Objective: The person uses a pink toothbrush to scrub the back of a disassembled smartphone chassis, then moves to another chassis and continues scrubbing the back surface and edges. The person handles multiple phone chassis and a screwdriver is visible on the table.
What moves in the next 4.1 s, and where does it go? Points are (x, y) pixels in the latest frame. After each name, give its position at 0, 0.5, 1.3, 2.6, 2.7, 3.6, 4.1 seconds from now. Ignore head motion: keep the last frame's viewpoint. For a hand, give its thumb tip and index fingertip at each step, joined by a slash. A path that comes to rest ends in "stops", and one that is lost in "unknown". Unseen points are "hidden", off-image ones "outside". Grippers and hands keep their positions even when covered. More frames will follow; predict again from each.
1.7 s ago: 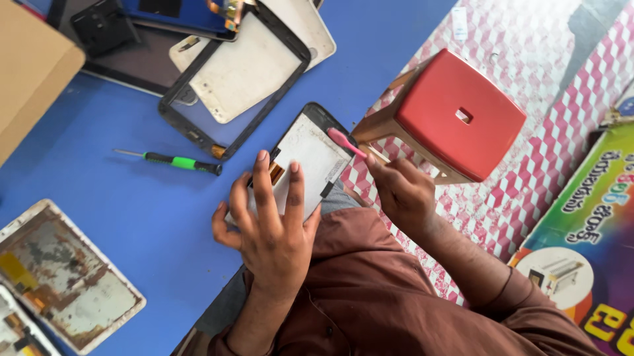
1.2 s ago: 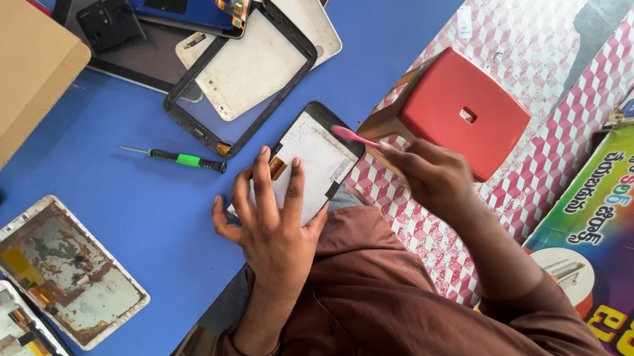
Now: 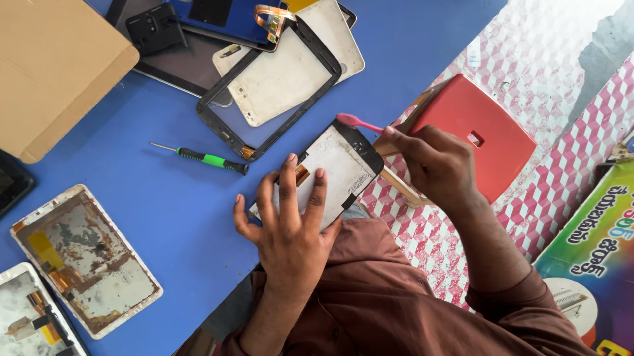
pink toothbrush: (377, 129) (371, 136) (383, 159) (403, 168) stops
left hand: (340, 216)/(321, 171) (343, 217)/(321, 172) (338, 210)/(323, 172) (317, 189)/(325, 171) (318, 187)/(325, 171) (321, 190)/(322, 169) (341, 212)/(324, 173)
right hand: (398, 140)/(383, 132) (394, 156)/(381, 147) (398, 175)/(393, 168) (423, 170)/(413, 167) (414, 171)/(412, 162) (411, 169)/(412, 162) (416, 177)/(412, 164)

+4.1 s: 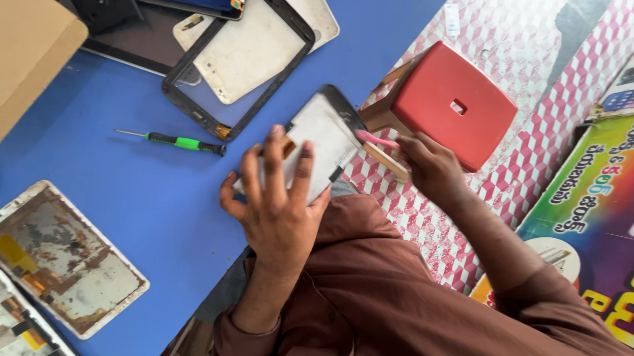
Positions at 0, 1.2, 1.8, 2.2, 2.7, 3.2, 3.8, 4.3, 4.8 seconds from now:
pink toothbrush: (387, 143) (362, 122) (183, 162) (161, 223) (143, 196) (171, 192) (165, 180) (180, 189) (235, 144)
silver-backed display panel with black bezel: (305, 150) (291, 158) (175, 216) (179, 221) (189, 228) (199, 224) (200, 228) (213, 219) (195, 223)
left hand: (328, 187)/(309, 145) (316, 221)/(218, 184) (143, 233)/(149, 222) (140, 233)/(143, 201) (147, 232)/(157, 203) (153, 224)/(165, 197) (156, 224)/(170, 198) (170, 213)/(178, 188) (149, 223)/(158, 198)
right hand: (403, 151)/(398, 137) (317, 147)/(330, 157) (221, 173)/(175, 138) (215, 223)/(164, 231) (179, 176)/(153, 196) (212, 191)/(186, 188) (201, 167)/(182, 178) (215, 167)/(190, 188) (275, 137)/(249, 146)

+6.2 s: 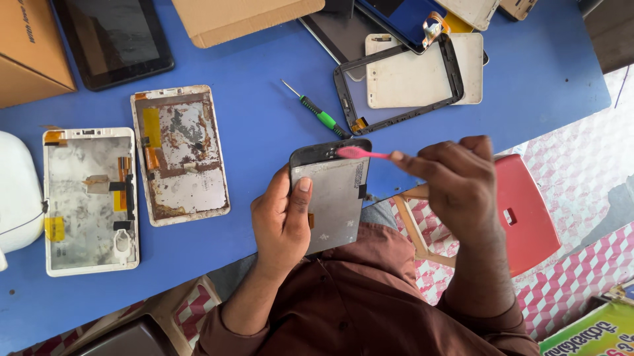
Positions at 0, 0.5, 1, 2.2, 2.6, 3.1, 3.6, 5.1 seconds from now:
pink toothbrush: (381, 155) (338, 166) (398, 156) (356, 166) (320, 182) (321, 175) (330, 138) (296, 167)
silver-backed display panel with black bezel: (329, 197) (330, 194) (329, 195) (305, 176) (310, 175) (311, 170) (294, 164) (276, 158)
left hand: (305, 178)/(310, 166) (305, 177)/(313, 167) (305, 175)/(309, 162) (273, 170)/(274, 155) (280, 178)/(276, 152) (284, 188)/(274, 162) (269, 184)/(255, 153) (224, 175)/(246, 138)
right hand: (416, 156)/(395, 158) (366, 171)/(355, 168) (422, 158)/(412, 155) (385, 187)/(365, 178) (358, 194)/(342, 187) (360, 195)/(339, 187) (362, 168)/(337, 160) (327, 168)/(307, 171)

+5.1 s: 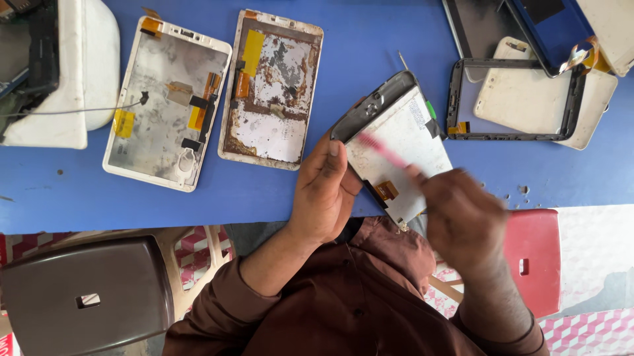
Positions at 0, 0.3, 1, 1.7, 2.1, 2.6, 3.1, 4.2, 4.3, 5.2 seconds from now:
pink toothbrush: (399, 163) (376, 183) (402, 156) (461, 165) (451, 172) (383, 181) (388, 197) (388, 189) (382, 176) (385, 205)
silver-backed display panel with black bezel: (394, 148) (391, 145) (393, 159) (406, 177) (400, 174) (405, 157) (397, 153) (389, 152) (387, 151) (386, 144)
left hand: (335, 143)/(365, 112) (317, 134)/(360, 112) (330, 139)/(365, 120) (350, 156)/(371, 142) (349, 155)/(370, 141) (331, 144)/(371, 113) (344, 143)/(370, 106) (340, 141)/(362, 116) (340, 138)/(361, 114) (333, 139)/(354, 113)
right hand: (433, 179)/(413, 173) (417, 195)/(397, 184) (437, 179)/(421, 173) (487, 198)/(483, 180) (462, 212)/(459, 191) (412, 202)/(397, 184) (409, 217)/(399, 199) (415, 211)/(398, 194) (412, 201)/(394, 182) (405, 227)/(401, 216)

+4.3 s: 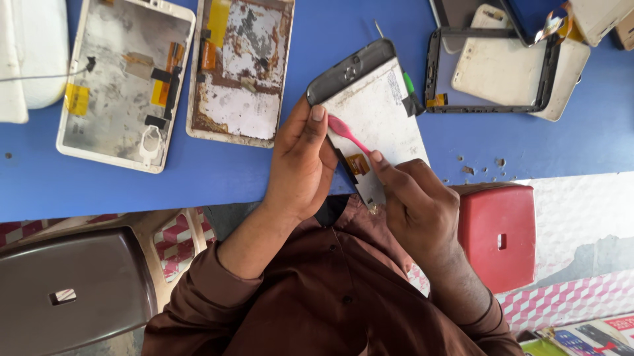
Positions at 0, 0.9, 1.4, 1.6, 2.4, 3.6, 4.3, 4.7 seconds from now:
pink toothbrush: (364, 147) (367, 180) (371, 183) (363, 169) (415, 133) (381, 138) (404, 120) (391, 138)
silver-backed display panel with black bezel: (369, 121) (367, 113) (369, 108) (365, 110) (373, 117) (384, 124) (374, 118) (378, 124)
right hand: (394, 174)/(376, 153) (387, 203)/(383, 191) (396, 201)/(391, 188) (383, 187)/(374, 171) (432, 172)/(423, 149) (421, 167)/(408, 152) (418, 167)/(404, 159) (418, 165)/(406, 158)

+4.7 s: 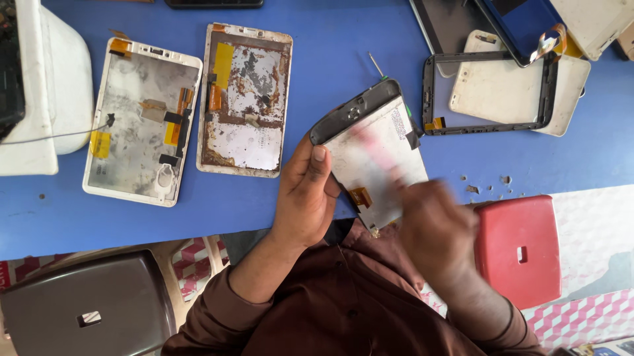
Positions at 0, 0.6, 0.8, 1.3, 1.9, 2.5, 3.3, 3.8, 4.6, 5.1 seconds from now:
pink toothbrush: (387, 163) (358, 184) (404, 170) (403, 193) (428, 179) (392, 215) (400, 219) (427, 232) (404, 225) (399, 229)
silver-backed display panel with black bezel: (372, 153) (362, 146) (357, 150) (367, 142) (358, 129) (358, 135) (359, 145) (363, 146) (362, 146) (357, 144)
left hand: (319, 145)/(345, 118) (308, 144)/(335, 121) (307, 145)/(332, 117) (308, 142)/(329, 117) (301, 142)/(315, 116) (309, 144)/(320, 110) (318, 143)/(324, 117) (321, 143)/(324, 117) (318, 146)/(320, 123) (317, 146)/(319, 127)
right hand: (416, 187)/(403, 182) (388, 208)/(375, 194) (418, 197)/(407, 190) (417, 212)/(413, 207) (433, 208)/(425, 201) (413, 229)/(406, 220) (419, 228)/(415, 221) (420, 237)/(433, 232) (365, 223)/(388, 216) (372, 217)/(388, 224)

